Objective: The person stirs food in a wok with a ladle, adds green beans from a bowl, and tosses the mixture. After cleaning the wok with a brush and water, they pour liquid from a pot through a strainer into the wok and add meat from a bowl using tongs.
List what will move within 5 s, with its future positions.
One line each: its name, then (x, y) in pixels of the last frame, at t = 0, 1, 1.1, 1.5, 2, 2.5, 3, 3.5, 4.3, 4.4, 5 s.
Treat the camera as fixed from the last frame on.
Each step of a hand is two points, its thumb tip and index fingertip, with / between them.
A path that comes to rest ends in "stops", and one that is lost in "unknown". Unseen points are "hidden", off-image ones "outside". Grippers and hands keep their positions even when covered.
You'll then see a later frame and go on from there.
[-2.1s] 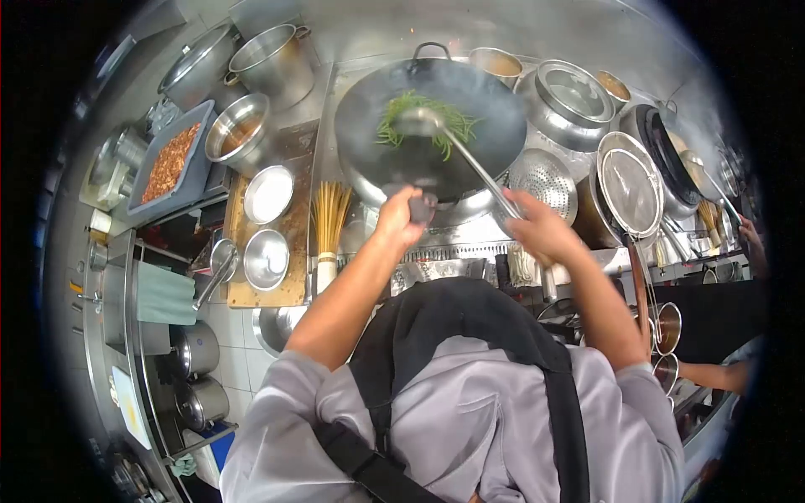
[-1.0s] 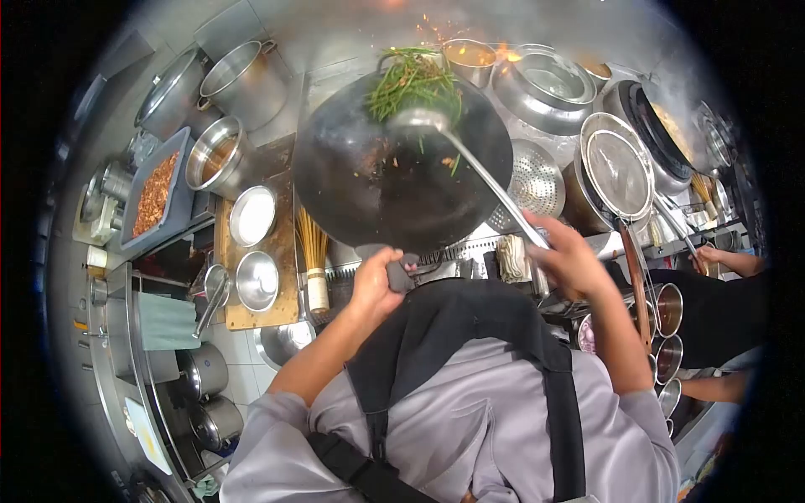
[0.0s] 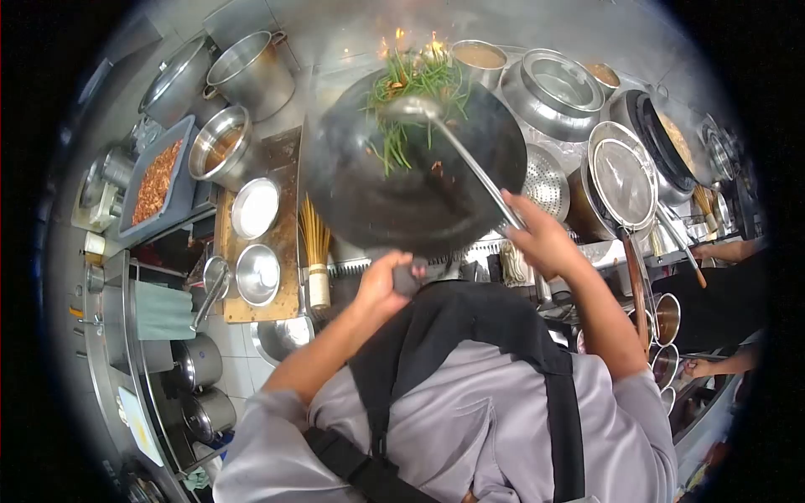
black wok: (416, 158) (413, 151) (417, 136) (416, 141) (410, 139) (406, 156) (408, 170) (432, 169) (409, 211) (422, 227) (540, 483)
steel ladle with wooden handle: (475, 170) (488, 196) (486, 200) (491, 199) (522, 148) (435, 206) (461, 246) (461, 246) (461, 266) (463, 288) outside
dark gray cloth: (405, 278) (394, 257) (401, 212) (400, 228) (391, 218) (370, 244) (382, 286) (402, 287) (358, 312) (358, 323) (436, 452)
stir-fried green beans: (418, 96) (413, 106) (414, 131) (416, 126) (404, 143) (392, 161) (394, 187) (406, 187) (433, 165) (436, 186) (549, 497)
left hand: (410, 254)/(403, 254) (399, 233)/(397, 232) (400, 195)/(399, 194) (400, 205)/(397, 208) (392, 199)/(389, 199) (376, 222)/(376, 222) (387, 263)/(380, 264) (407, 263)/(398, 265) (367, 293)/(374, 296) (369, 305)/(375, 310) (456, 452)/(450, 459)
right hand: (513, 235)/(507, 202) (549, 263)/(537, 224) (544, 261)/(531, 225) (551, 267)/(538, 234) (539, 225)/(540, 198) (450, 223)/(439, 231) (492, 312)/(496, 299) (499, 305)/(503, 300) (441, 370)/(444, 331) (444, 388)/(443, 350) outside

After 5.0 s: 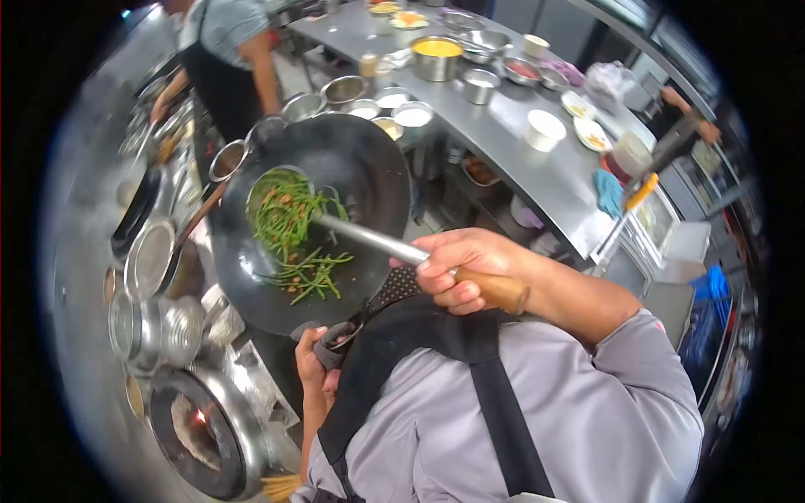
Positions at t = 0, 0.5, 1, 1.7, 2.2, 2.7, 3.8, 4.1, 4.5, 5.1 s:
black wok: (312, 224) (464, 160) (483, 151) (481, 151) (475, 114) (533, 67) (525, 37) (524, 41) (525, 37) (505, 30)
steel ladle with wooden handle: (371, 238) (621, 125) (584, 159) (617, 149) (557, 189) (579, 167) (569, 129) (581, 155) (580, 106) (587, 149)
dark gray cloth: (327, 348) (435, 261) (470, 243) (443, 234) (442, 213) (505, 126) (503, 72) (507, 74) (505, 70) (489, 68)
stir-fried green beans: (289, 219) (559, 80) (544, 119) stops
left hand: (315, 331)/(330, 329) (436, 241)/(440, 245) (468, 225)/(471, 228) (448, 217)/(455, 223) (447, 198)/(452, 202) (511, 115)/(506, 112) (508, 65)/(504, 63) (513, 68)/(509, 65) (509, 63)/(505, 59) (494, 62)/(489, 57)
right hand: (425, 270)/(411, 269) (644, 150)/(628, 146) (605, 200)/(604, 182) (611, 204)/(622, 179) (556, 257)/(565, 229) (617, 225)/(615, 193) (587, 165)/(589, 138) (606, 194)/(606, 167) (586, 144)/(593, 124) (608, 196)/(608, 165)

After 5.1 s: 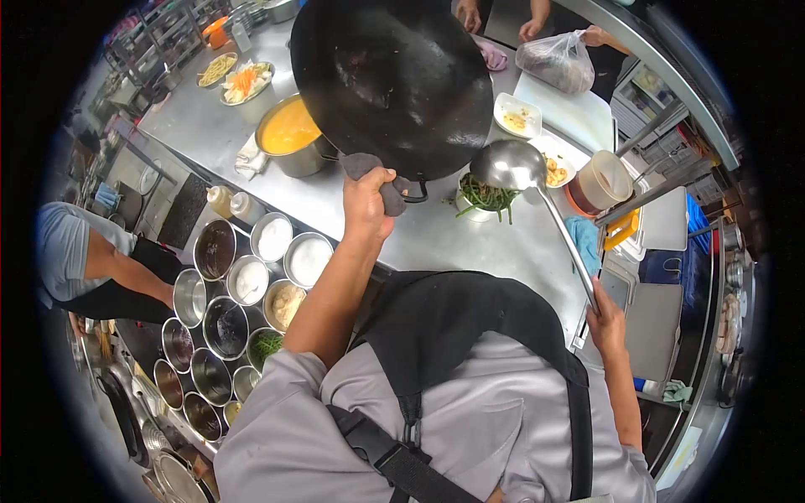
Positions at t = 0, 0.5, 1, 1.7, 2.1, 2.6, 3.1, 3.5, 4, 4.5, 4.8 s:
black wok: (391, 86) (376, 77) (357, 171) outside outside outside outside outside outside outside outside
steel ladle with wooden handle: (556, 219) (547, 196) (458, 211) (353, 466) outside outside outside outside outside outside outside
dark gray cloth: (386, 191) (360, 200) (373, 354) outside outside outside outside outside stops
left hand: (391, 173)/(379, 164) (363, 177)/(353, 173) (352, 329)/(356, 319) outside outside outside outside outside outside outside outside
right hand: (595, 313)/(597, 278) (598, 283)/(592, 242) (539, 315)/(532, 283) (471, 446)/(442, 445) outside outside outside outside outside outside outside

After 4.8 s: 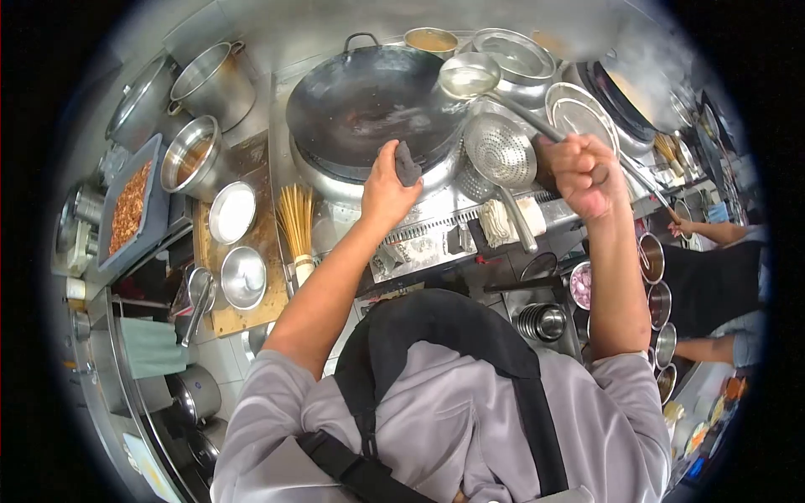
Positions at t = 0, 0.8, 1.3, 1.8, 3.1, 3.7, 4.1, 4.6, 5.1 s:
steel ladle with wooden handle: (522, 113) (524, 208) (524, 208) (548, 135) (469, 122) (430, 107) (536, 174) (519, 217) (518, 211)
dark gray cloth: (406, 165) (402, 165) (403, 165) (403, 167) (403, 192) (312, 308) (304, 298) (292, 302) (271, 360)
left hand: (418, 179)/(393, 141) (418, 178)/(392, 141) (420, 178)/(393, 141) (419, 176)/(395, 141) (421, 204)/(390, 164) (334, 314)/(316, 299) (323, 303)/(313, 291) (310, 308)/(299, 293) (282, 359)/(279, 354)
right hand: (574, 136)/(571, 140) (505, 260)/(513, 262) (512, 268)/(505, 279) (557, 207)/(556, 201) (536, 123)/(536, 131) (454, 167)/(452, 149) (553, 241)/(555, 212) (503, 274)/(510, 254) (282, 282)/(292, 248)

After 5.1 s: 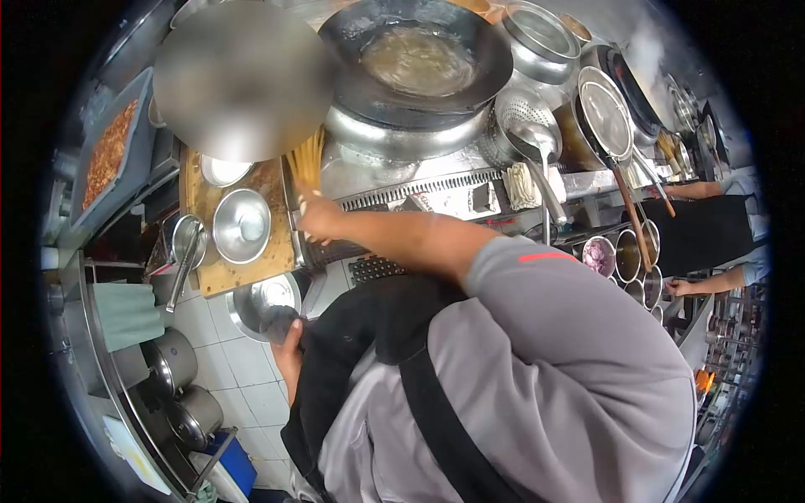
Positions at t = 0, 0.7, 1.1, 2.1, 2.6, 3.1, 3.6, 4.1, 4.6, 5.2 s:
black wok: (415, 60) (415, 60) (415, 60) (414, 55) (413, 57) (411, 56) (412, 57) (410, 56) (396, 57) (426, 19)
dark gray cloth: (280, 324) (330, 270) (348, 254) (434, 117) (422, 118) (421, 117) (417, 117) (415, 115) (386, 120) (404, 83)
bamboo wok brush: (306, 176) (393, 29) (383, 44) (390, 38) (402, 24) (416, 12) (445, 15) (481, 50) (457, 91) (449, 55)
left hand: (296, 323)/(289, 316) (335, 260)/(334, 256) (326, 240)/(343, 238) (434, 101)/(425, 101) (421, 101)/(413, 98) (420, 99)/(414, 95) (414, 100)/(408, 96) (416, 97)/(411, 94) (395, 105)/(384, 98) (424, 95)/(400, 67)
right hand: (296, 230)/(306, 192) (413, 35)/(417, 35) (430, 52)/(425, 43) (426, 51)/(422, 41) (437, 35)/(434, 32) (446, 24)/(443, 18) (475, 22)/(471, 16) (520, 62)/(512, 52) (518, 109)/(503, 95) (469, 82)/(474, 70)

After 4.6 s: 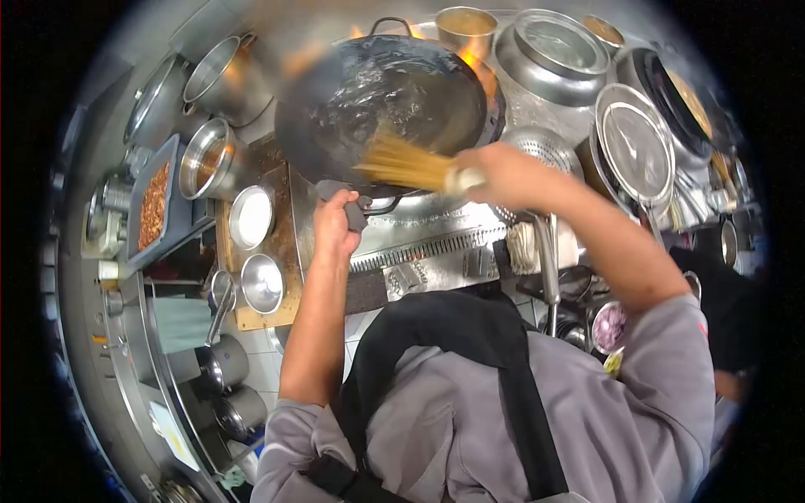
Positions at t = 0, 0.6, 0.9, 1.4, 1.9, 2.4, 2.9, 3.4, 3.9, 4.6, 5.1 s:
black wok: (381, 116) (393, 81) (444, 115) (384, 102) (389, 109) (385, 108) (387, 111) (385, 111) (391, 104) (366, 118) (363, 133)
dark gray cloth: (350, 209) (334, 191) (363, 238) (358, 210) (358, 202) (398, 195) (404, 196) (402, 196) (401, 194) (406, 197) (308, 253)
bamboo wok brush: (418, 166) (411, 132) (480, 155) (443, 207) (400, 137) (373, 144) (359, 136) (377, 132) (382, 100) (471, 89) (309, 272)
left hand: (356, 193)/(348, 185) (357, 198)/(328, 174) (380, 244)/(343, 213) (381, 216)/(349, 202) (380, 206)/(348, 182) (411, 217)/(395, 170) (415, 218)/(399, 173) (413, 219)/(396, 174) (412, 216)/(396, 173) (415, 223)/(402, 175) (321, 265)/(302, 239)
right hand: (471, 191)/(456, 172) (409, 168)/(424, 144) (478, 198)/(487, 180) (494, 243)/(485, 212) (462, 139)/(445, 116) (412, 147)/(402, 130) (395, 150)/(391, 131) (413, 144)/(406, 126) (402, 120)/(403, 99) (494, 115)/(500, 93) (341, 326)/(332, 306)

